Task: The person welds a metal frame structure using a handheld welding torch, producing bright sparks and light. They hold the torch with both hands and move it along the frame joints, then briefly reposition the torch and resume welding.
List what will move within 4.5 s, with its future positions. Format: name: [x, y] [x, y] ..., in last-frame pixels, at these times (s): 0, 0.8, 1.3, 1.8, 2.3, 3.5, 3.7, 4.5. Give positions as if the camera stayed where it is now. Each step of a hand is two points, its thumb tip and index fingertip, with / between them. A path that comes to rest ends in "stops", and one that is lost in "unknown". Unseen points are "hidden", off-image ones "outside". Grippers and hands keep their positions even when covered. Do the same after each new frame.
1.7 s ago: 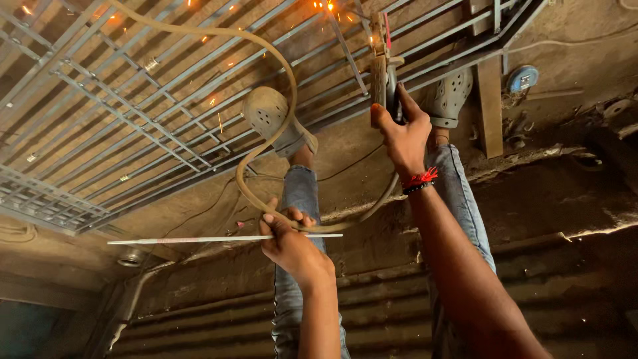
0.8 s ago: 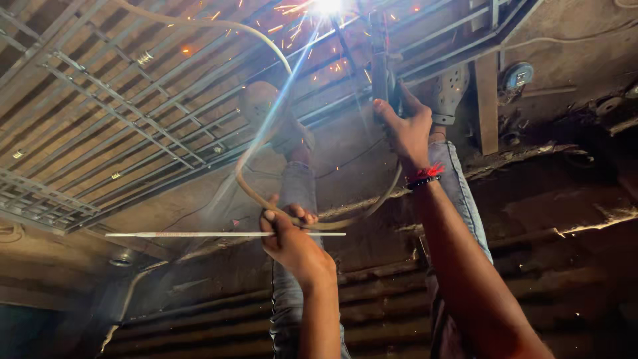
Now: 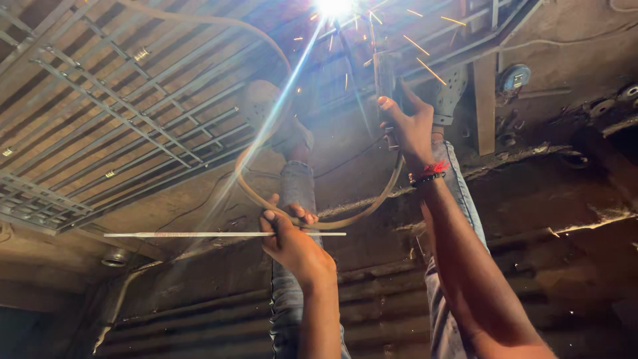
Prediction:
welding electrode holder: [387, 68] [410, 74] [404, 70] [401, 67] [400, 64] [382, 68] [383, 81] [383, 80]
long welding rod: [225, 234] [230, 228] [229, 229] [229, 228] [232, 228] [239, 215] stops
left hand: [266, 209]/[277, 194] [272, 207]/[281, 194] [274, 208]/[277, 193] [269, 208]/[278, 195] [272, 208]/[278, 196] [274, 207]/[284, 193] [282, 206]/[279, 194] [273, 206]/[282, 192]
right hand: [380, 96]/[390, 74] [406, 87]/[407, 72] [399, 88]/[403, 79] [397, 90]/[401, 83] [389, 91]/[406, 62] [377, 106]/[403, 81] [375, 112]/[387, 90] [376, 109]/[388, 85]

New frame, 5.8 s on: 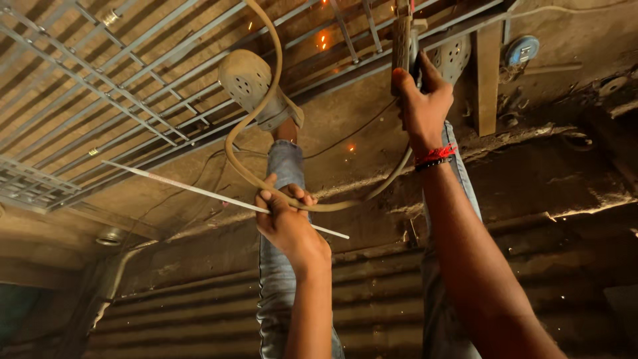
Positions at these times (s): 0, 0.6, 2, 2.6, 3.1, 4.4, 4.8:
welding electrode holder: [406, 42] [401, 52] hidden [402, 70] [402, 66] [379, 66] [374, 79]
left hand: [265, 190]/[275, 176] [272, 189]/[275, 175] [270, 190]/[269, 181] [272, 194]/[276, 180] [274, 191]/[278, 176] [268, 190]/[280, 174] [279, 195]/[278, 179]
right hand: [402, 72]/[419, 54] [398, 72]/[414, 54] [395, 79]/[409, 70] [393, 88]/[411, 68] [396, 85]/[416, 67] [368, 98]/[396, 74] [363, 102]/[375, 80]

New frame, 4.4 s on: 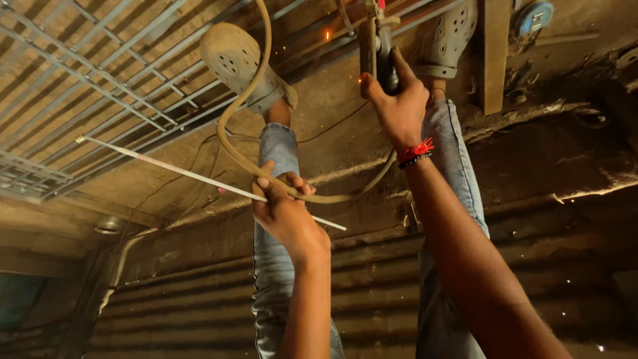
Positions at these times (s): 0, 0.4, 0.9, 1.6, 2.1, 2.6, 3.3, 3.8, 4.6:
welding electrode holder: [378, 42] [372, 56] [373, 47] [374, 47] [390, 44] [398, 43] [399, 52] [395, 51] [363, 59]
left hand: [261, 178]/[274, 161] [273, 183]/[272, 166] [266, 179]/[275, 173] [268, 179]/[275, 163] [260, 178]/[270, 162] [262, 178]/[273, 162] [264, 174]/[273, 175] [264, 175]/[274, 173] [256, 182]/[269, 166]
right hand: [367, 77]/[396, 50] [362, 82]/[374, 57] [365, 79]/[381, 47] [360, 84]/[378, 45] [381, 73]/[408, 49] [394, 77]/[409, 59] [386, 77]/[405, 54] [393, 72]/[408, 55] [356, 87]/[375, 69]

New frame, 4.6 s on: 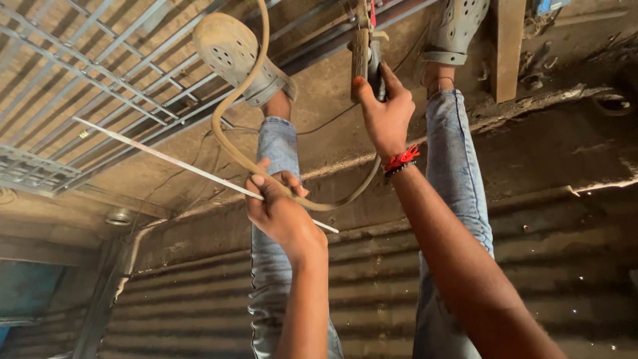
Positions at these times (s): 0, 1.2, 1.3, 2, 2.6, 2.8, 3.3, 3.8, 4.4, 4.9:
welding electrode holder: [367, 48] [378, 48] [378, 48] [379, 47] [458, 67] [447, 71] [393, 80] [394, 86] [404, 68] [398, 68]
long welding rod: [206, 175] [206, 171] [206, 171] [208, 169] [373, 136] [335, 115] [384, 81] [313, 42] [326, 28] outside
tan welding cable: [234, 96] [238, 91] [238, 91] [235, 91] [271, 33] [271, 31] [279, 64] [284, 27] [283, 4] outside
left hand: [256, 176]/[269, 160] [263, 172]/[276, 169] [263, 172]/[276, 166] [268, 173]/[277, 170] [368, 181]/[367, 181] [340, 173]/[343, 169] [279, 147]/[286, 127] [249, 64]/[260, 52] [279, 45]/[287, 31] outside
right hand: [360, 78]/[380, 59] [375, 64]/[395, 53] [375, 65]/[393, 55] [377, 67]/[378, 54] [432, 154]/[440, 87] [451, 143]/[420, 86] [399, 157]/[371, 106] [413, 163]/[371, 96] [422, 148]/[376, 96] [421, 155]/[372, 89]

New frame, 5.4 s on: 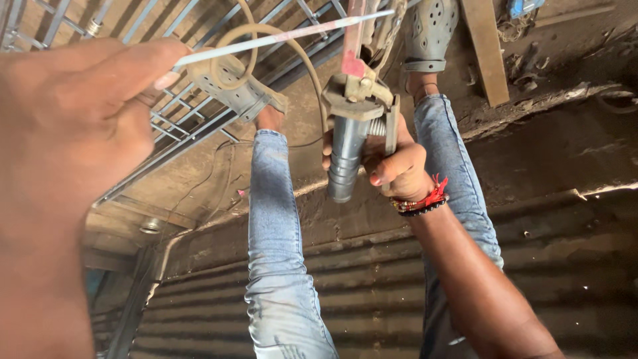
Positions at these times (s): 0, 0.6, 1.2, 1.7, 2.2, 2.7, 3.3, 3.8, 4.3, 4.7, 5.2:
welding electrode holder: [357, 100] [342, 101] [322, 100] [325, 107] [327, 100] [326, 106] [359, 69] [413, 37] [401, 27] [395, 37] [380, 42]
long welding rod: [274, 39] [210, 53] [169, 80] [156, 88] [165, 93] [167, 92] outside outside outside outside outside
tan welding cable: [249, 70] [237, 84] [261, 100] [261, 92] [254, 98] [260, 90] [239, 51] [204, 18] outside [197, 2] [195, 1]
left hand: [135, 85]/[174, 57] [67, 113]/[116, 49] [38, 124]/[49, 103] [38, 137]/[55, 110] [46, 146]/[71, 111] [43, 116]/[44, 120] [187, 111]/[120, 56] [370, 176]/[351, 155] [361, 172]/[350, 144] stops
right hand: [386, 183]/[337, 114] [358, 171]/[341, 133] [348, 163]/[345, 111] [350, 169]/[337, 132] [351, 165]/[342, 129] [352, 167]/[345, 122] [356, 126]/[368, 81] [379, 97]/[459, 24] [370, 93]/[445, 24] [365, 98]/[431, 23] [355, 100]/[414, 25]

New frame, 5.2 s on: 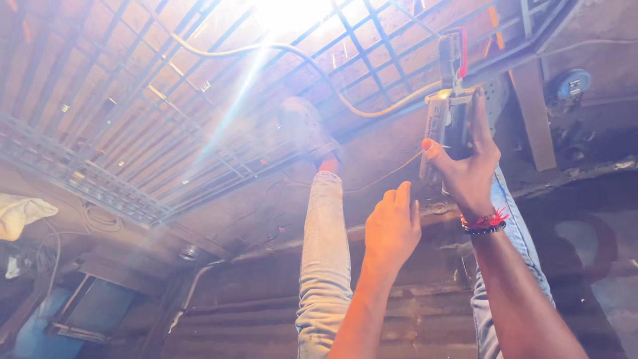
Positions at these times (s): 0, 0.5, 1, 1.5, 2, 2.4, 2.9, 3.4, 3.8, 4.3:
welding electrode holder: [450, 102] [450, 100] [449, 102] [452, 105] [460, 99] [472, 96] [469, 100] [467, 102] [464, 100] [453, 109]
long welding rod: [409, 14] [405, 16] [399, 19] [398, 17] [429, 10] [457, 8] [444, 12] [442, 15] [442, 17] [414, 28]
right hand: [423, 145]/[479, 91] [423, 147]/[482, 93] [423, 151]/[480, 93] [431, 150]/[479, 98] [438, 140]/[493, 91] [444, 134]/[504, 87] [443, 135]/[501, 87] [442, 138]/[499, 89] [442, 136]/[496, 87] [429, 150]/[484, 101]

